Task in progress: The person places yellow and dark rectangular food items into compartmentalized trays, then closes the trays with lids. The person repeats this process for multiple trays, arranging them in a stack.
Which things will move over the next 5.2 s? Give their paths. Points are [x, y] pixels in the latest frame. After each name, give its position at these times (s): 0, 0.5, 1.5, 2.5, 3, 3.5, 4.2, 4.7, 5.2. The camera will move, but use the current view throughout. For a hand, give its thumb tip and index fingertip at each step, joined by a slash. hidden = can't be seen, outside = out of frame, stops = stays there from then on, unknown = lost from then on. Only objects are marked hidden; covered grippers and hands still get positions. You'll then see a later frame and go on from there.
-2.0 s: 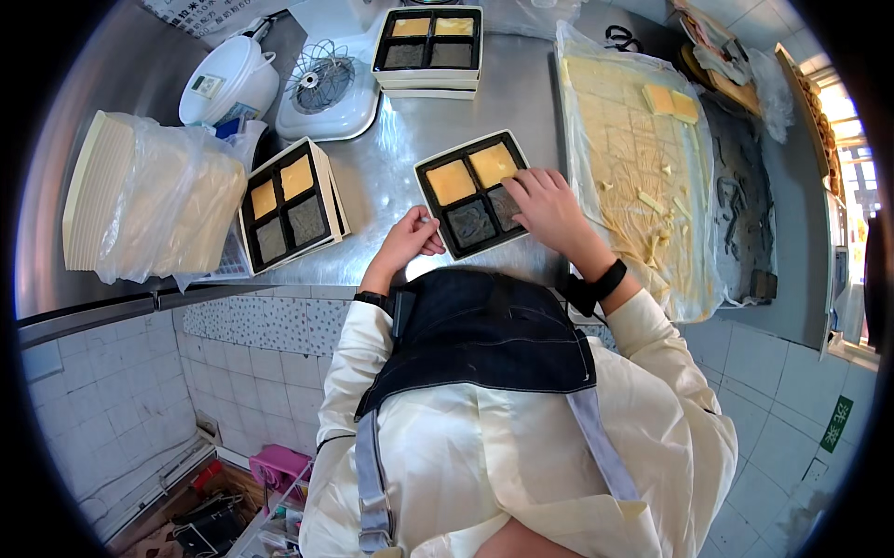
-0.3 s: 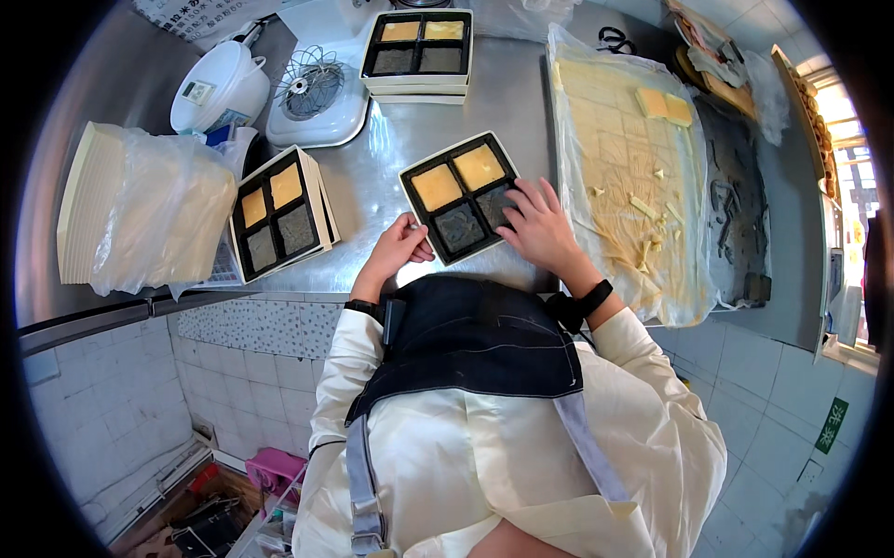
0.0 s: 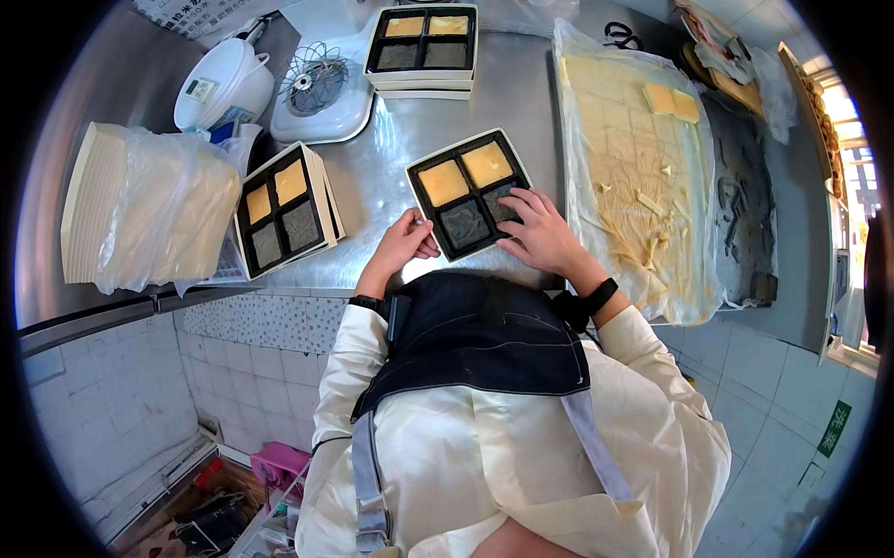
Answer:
cream tray filled with four cake squares: [471, 194] [474, 195] [453, 143] [409, 34] stops
cream square tray: hidden hidden hidden hidden [76, 181] [79, 183] [77, 190] [323, 90] [458, 204]
left hand: [430, 220]/[427, 225] [430, 213]/[422, 211] [398, 184]/[384, 178] [353, 22]/[346, 13] [75, 208]/[77, 200] [79, 213]/[81, 219] [66, 219]/[63, 202] [256, 250]/[262, 228] [418, 262]/[426, 255]
right hand: [505, 240]/[507, 227] [575, 214]/[573, 195] [562, 244]/[572, 221] [572, 227]/[586, 245] [567, 216]/[583, 235] [574, 230]/[591, 251] [561, 249]/[581, 268] [617, 154]/[631, 128] outside

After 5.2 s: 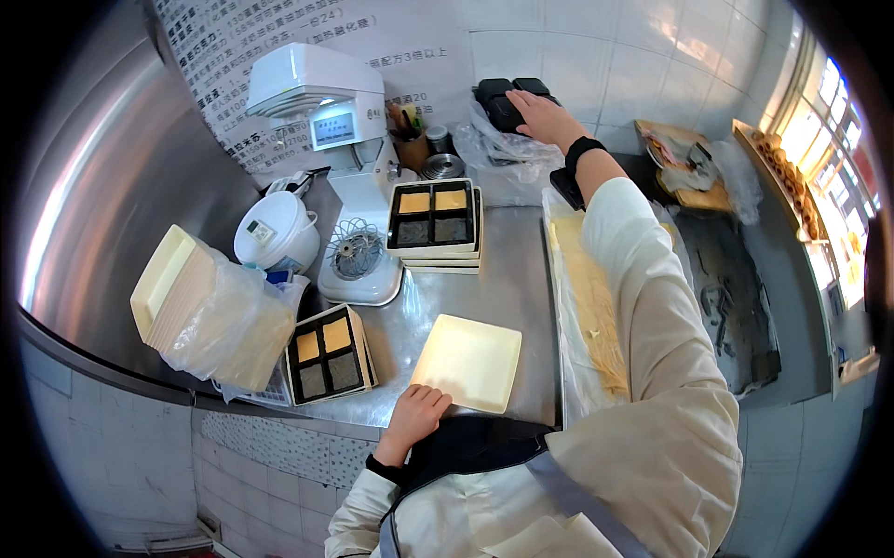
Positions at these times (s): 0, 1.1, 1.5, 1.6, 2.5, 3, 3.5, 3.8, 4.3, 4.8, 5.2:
black four-compartment insert: [514, 100] [510, 104] [511, 104] [505, 106] [505, 102] [508, 94] [516, 54] [524, 274] [462, 367] [470, 363] [474, 360]
left hand: [436, 409]/[443, 403] [398, 391]/[409, 387] [402, 389]/[411, 385] [402, 390]/[412, 386] [408, 389]/[417, 387] [408, 389]/[416, 386] [396, 388]/[398, 379] [398, 382]/[397, 367] [428, 377]/[419, 366] [430, 373]/[425, 371] [425, 378]/[425, 372]
right hand: [519, 130]/[507, 93] [515, 133]/[490, 97] [532, 131]/[487, 103] [532, 130]/[484, 104] [534, 124]/[490, 99] [536, 120]/[495, 93] [533, 98]/[514, 53] [571, 310]/[582, 252] [488, 352]/[496, 323] [502, 366]/[505, 327] [622, 247]/[633, 229]

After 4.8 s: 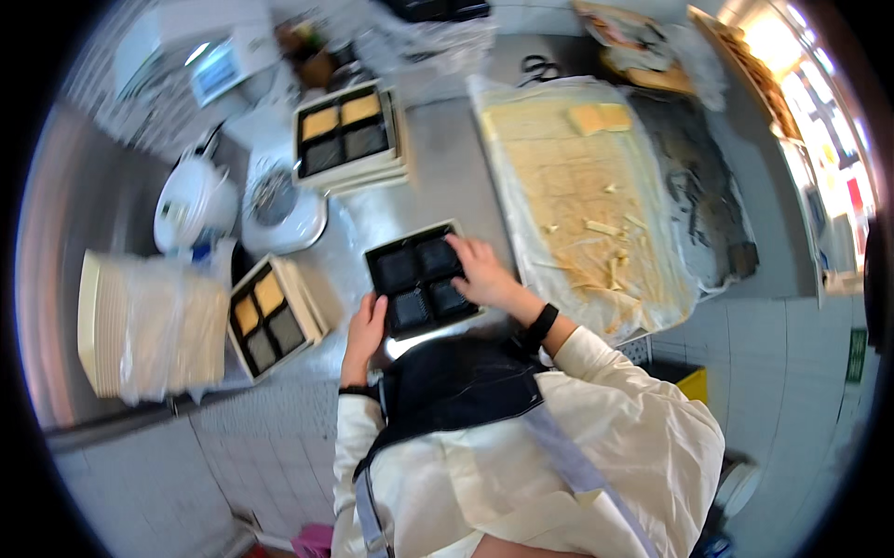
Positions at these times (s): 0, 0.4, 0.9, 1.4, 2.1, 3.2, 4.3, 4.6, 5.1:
yellow cake square: [585, 119] [588, 115] [585, 116] [578, 131] [572, 179] [392, 264] stops
yellow cake square: hidden hidden hidden [567, 137] [549, 198] stops
right hand: [459, 277]/[455, 233] [578, 131]/[589, 113] [579, 132]/[597, 111] [569, 152]/[587, 123] [555, 196]/[581, 170] [424, 283]/[423, 266] [423, 282]/[418, 258] [421, 278]/[417, 261] [413, 269]/[408, 250]

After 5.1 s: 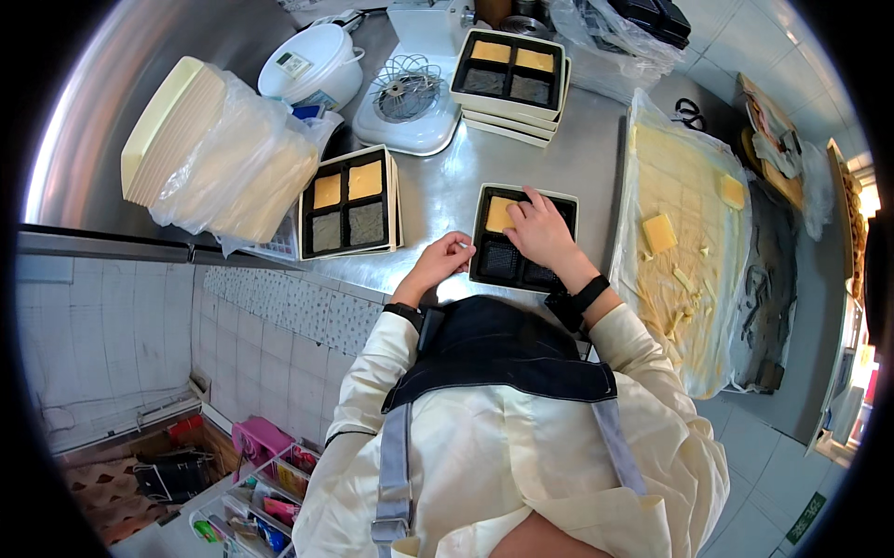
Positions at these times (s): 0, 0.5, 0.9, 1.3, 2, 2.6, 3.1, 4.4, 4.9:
yellow cake square: [659, 233] [659, 233] [659, 233] [659, 233] [659, 233] [655, 229] [604, 210] [643, 242] [541, 217]
left hand: [473, 249]/[471, 247] [473, 248]/[469, 238] [478, 251]/[463, 217] [475, 250]/[464, 216] [474, 250]/[461, 222] [467, 256]/[456, 222] [472, 257]/[461, 224] stops
right hand: [510, 228]/[514, 209] [496, 232]/[485, 213] [503, 231]/[488, 213] [491, 229]/[483, 213] [556, 234]/[551, 221] [651, 232]/[671, 226] [615, 215]/[620, 201] [654, 240]/[665, 221] [541, 209]/[535, 196]

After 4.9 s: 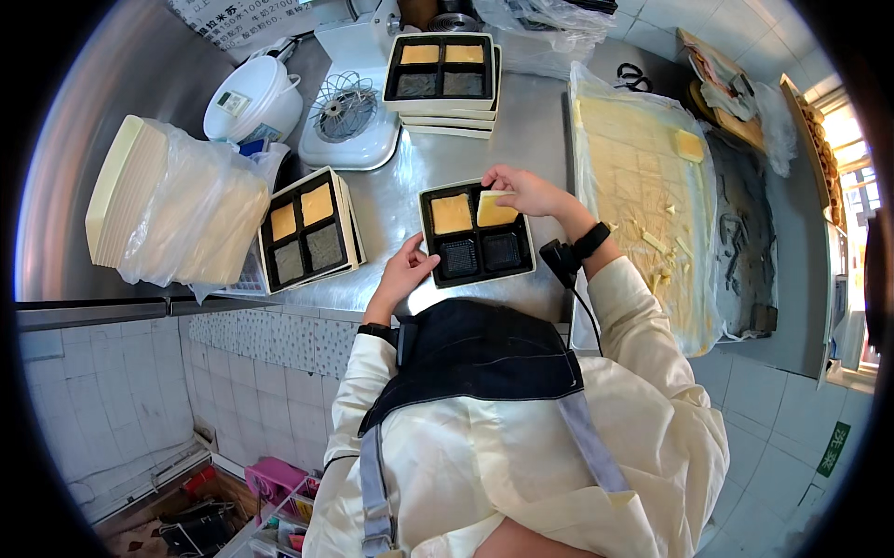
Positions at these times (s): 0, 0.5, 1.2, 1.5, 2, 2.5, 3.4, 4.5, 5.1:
dark grey cake square: [764, 317] [764, 317] [764, 317] [764, 317] [764, 317] [764, 317] [754, 324] [646, 248] [632, 252]
dark grey cake square: hidden hidden hidden hidden hidden hidden [753, 330] [637, 253] [624, 259]
left hand: [437, 259]/[422, 233] [436, 260]/[421, 236] [436, 258]/[421, 236] [436, 256]/[422, 233] [435, 258]/[422, 238] [412, 252]/[405, 233] [401, 268]/[388, 247] [408, 260]/[400, 243] [411, 250]/[417, 241]
right hand: [496, 200]/[487, 188] [487, 215]/[484, 190] [472, 220]/[477, 196] [482, 229]/[484, 212] [525, 212]/[521, 200] [736, 299]/[748, 300] [751, 325]/[746, 331] [653, 267]/[654, 260] [631, 258]/[649, 255]

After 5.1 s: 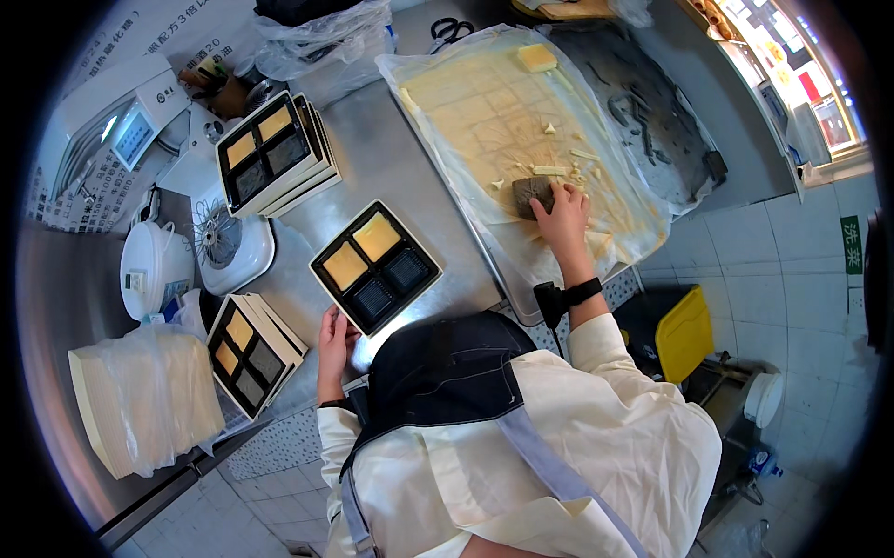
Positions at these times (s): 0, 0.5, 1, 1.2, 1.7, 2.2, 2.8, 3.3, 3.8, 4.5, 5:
dark grey cake square: [532, 195] [436, 239] [374, 301] [375, 304] [363, 306] [366, 302] stops
left hand: [341, 314]/[342, 302] [347, 302]/[353, 294] [348, 307]/[354, 298] stops
right hand: [537, 199]/[554, 184] [454, 236]/[448, 204] [376, 292]/[359, 280] [376, 295]/[361, 285] [377, 295]/[356, 281] [405, 312]/[397, 296] [387, 299]/[374, 282] [384, 308]/[362, 296] [376, 318]/[350, 306] [402, 285]/[390, 279] [401, 306]/[390, 296]

